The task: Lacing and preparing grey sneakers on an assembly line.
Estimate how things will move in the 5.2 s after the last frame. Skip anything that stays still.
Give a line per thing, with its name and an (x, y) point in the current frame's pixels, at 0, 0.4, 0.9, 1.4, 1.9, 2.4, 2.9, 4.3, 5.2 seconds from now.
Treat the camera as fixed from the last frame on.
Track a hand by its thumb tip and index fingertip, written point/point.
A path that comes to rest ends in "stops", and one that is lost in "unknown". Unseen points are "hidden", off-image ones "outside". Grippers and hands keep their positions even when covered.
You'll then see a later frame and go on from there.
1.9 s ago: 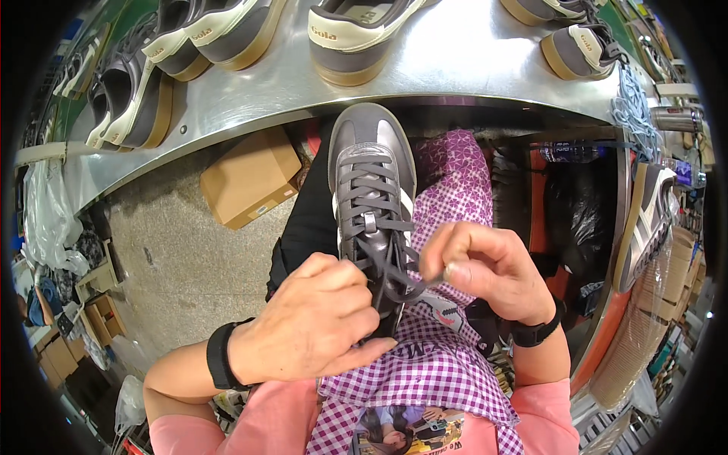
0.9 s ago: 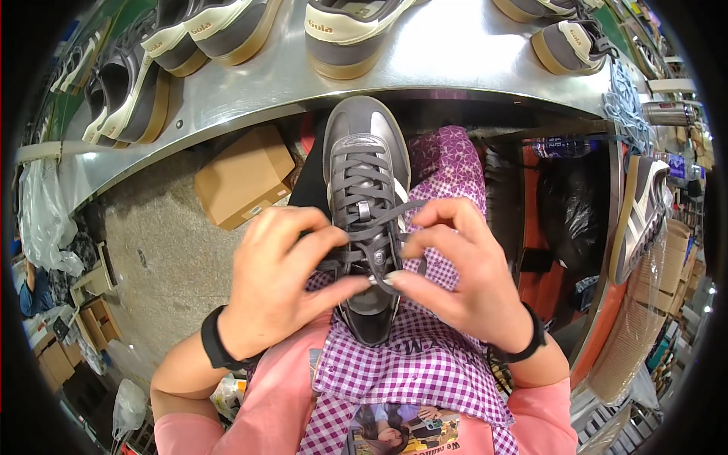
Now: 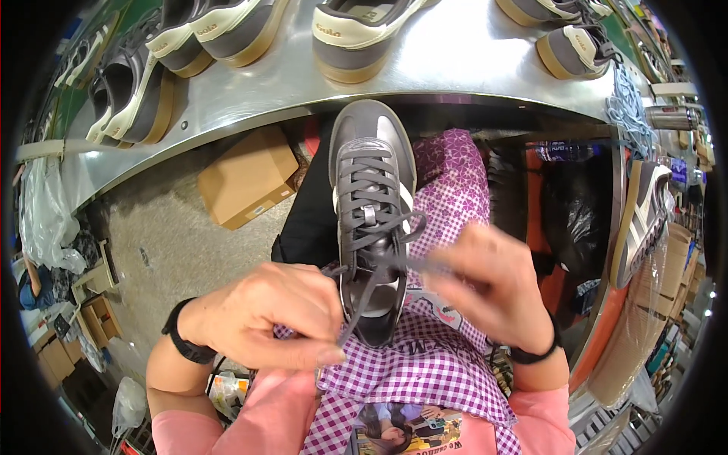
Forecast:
grey sneaker with white stripes: (372, 218) (376, 214) (380, 222) (380, 214) (381, 224) (375, 226) (388, 246) (490, 183) outside
grey sneaker with white stripes: (358, 31) (358, 31) (358, 31) (358, 31) (358, 31) (358, 31) (358, 31) (390, 12) outside
left hand: (341, 368)/(321, 351) (327, 363)/(322, 349) (367, 291)/(368, 272) unknown
right hand: (430, 289)/(430, 262) (425, 238)/(410, 241) (456, 277)/(450, 268) (387, 298)/(389, 262) (401, 307)/(394, 283) (442, 326)/(440, 308) (427, 295)/(419, 284) (460, 240)/(490, 200) (477, 33)/(475, 27)

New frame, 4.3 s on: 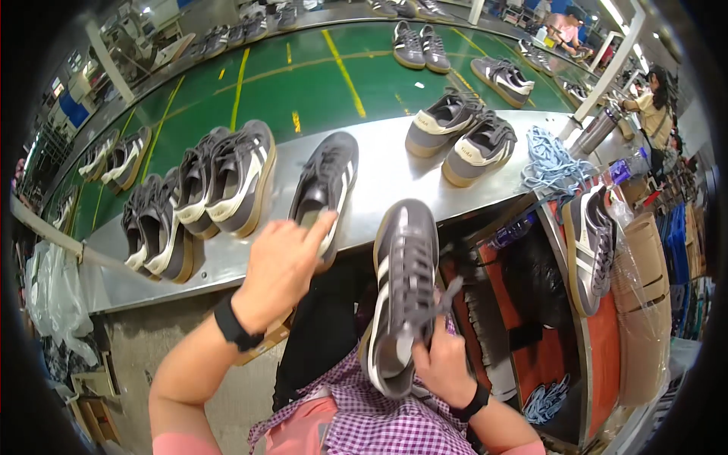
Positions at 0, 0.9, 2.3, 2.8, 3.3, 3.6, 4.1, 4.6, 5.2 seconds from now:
grey sneaker with white stripes: (402, 296) (323, 94) (323, 94) (323, 94) hidden hidden hidden hidden hidden
grey sneaker with white stripes: (324, 191) (280, 93) (280, 93) (280, 93) hidden hidden hidden hidden hidden
grey sneaker with white stripes: (201, 182) (201, 182) (284, 236) (326, 339) (321, 342) (321, 342) (321, 339) stops
left hand: (312, 261)/(332, 215) (300, 123)/(289, 93) (266, 256)/(247, 217) (316, 388)/(294, 337) (319, 362)/(300, 323) (291, 349)/(286, 344) (316, 351)/(295, 341) (317, 350)/(303, 348) (316, 369)/(309, 361)
right hand: (410, 339)/(426, 305) (394, 178)/(392, 174) (375, 251)/(377, 228) (357, 376)/(346, 321) (341, 352)/(338, 315) (353, 353)/(360, 341) (338, 339)/(350, 322) (339, 344)/(352, 336) (347, 381)/(350, 363)

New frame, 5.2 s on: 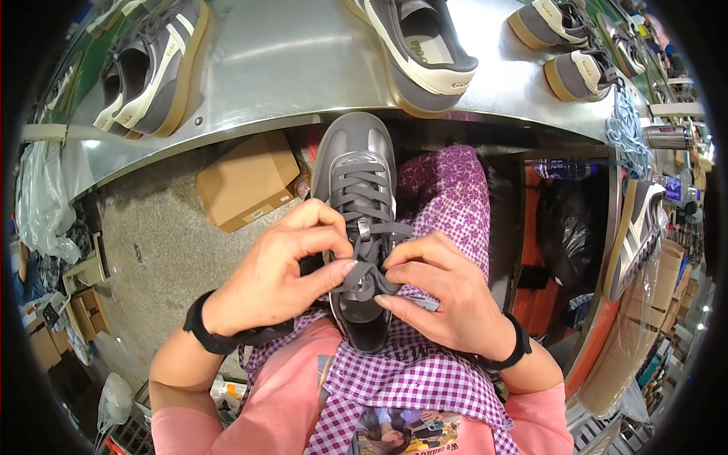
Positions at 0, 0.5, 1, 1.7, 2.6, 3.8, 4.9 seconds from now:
left hand: (345, 273)/(336, 260) (353, 302)/(344, 254) (359, 309)/(348, 305) (364, 287)/(340, 283) (339, 266)/(355, 237) (314, 261)/(327, 247) (347, 273)/(332, 245)
right hand: (386, 299)/(396, 275) (425, 313)/(425, 300) (400, 243)/(405, 233) (416, 245)/(411, 226) (387, 282)/(393, 268) (380, 287)/(382, 280) (470, 368)/(458, 358)

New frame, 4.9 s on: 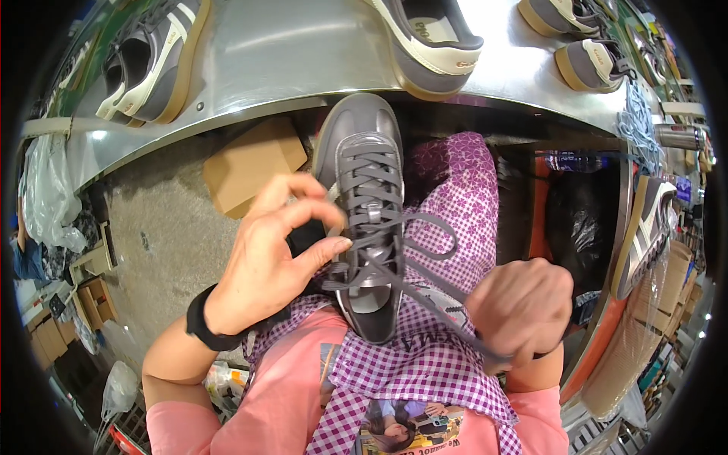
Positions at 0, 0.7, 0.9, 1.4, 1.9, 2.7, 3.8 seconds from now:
grey sneaker with white stripes: (363, 213) (364, 210) (363, 213) (362, 217) (359, 226) (366, 230) (363, 219)
left hand: (348, 259)/(332, 229) (328, 325)/(319, 311) (271, 358)/(266, 355) (320, 283)/(312, 255) (130, 349)/(126, 266) (327, 270)/(324, 236) (381, 259)/(374, 251)
right hand: (472, 363)/(460, 353) (408, 247)/(392, 247) (437, 323)/(425, 293) (442, 264)/(438, 250) (394, 287)/(395, 246) (616, 368)/(612, 371) (421, 252)/(424, 244)

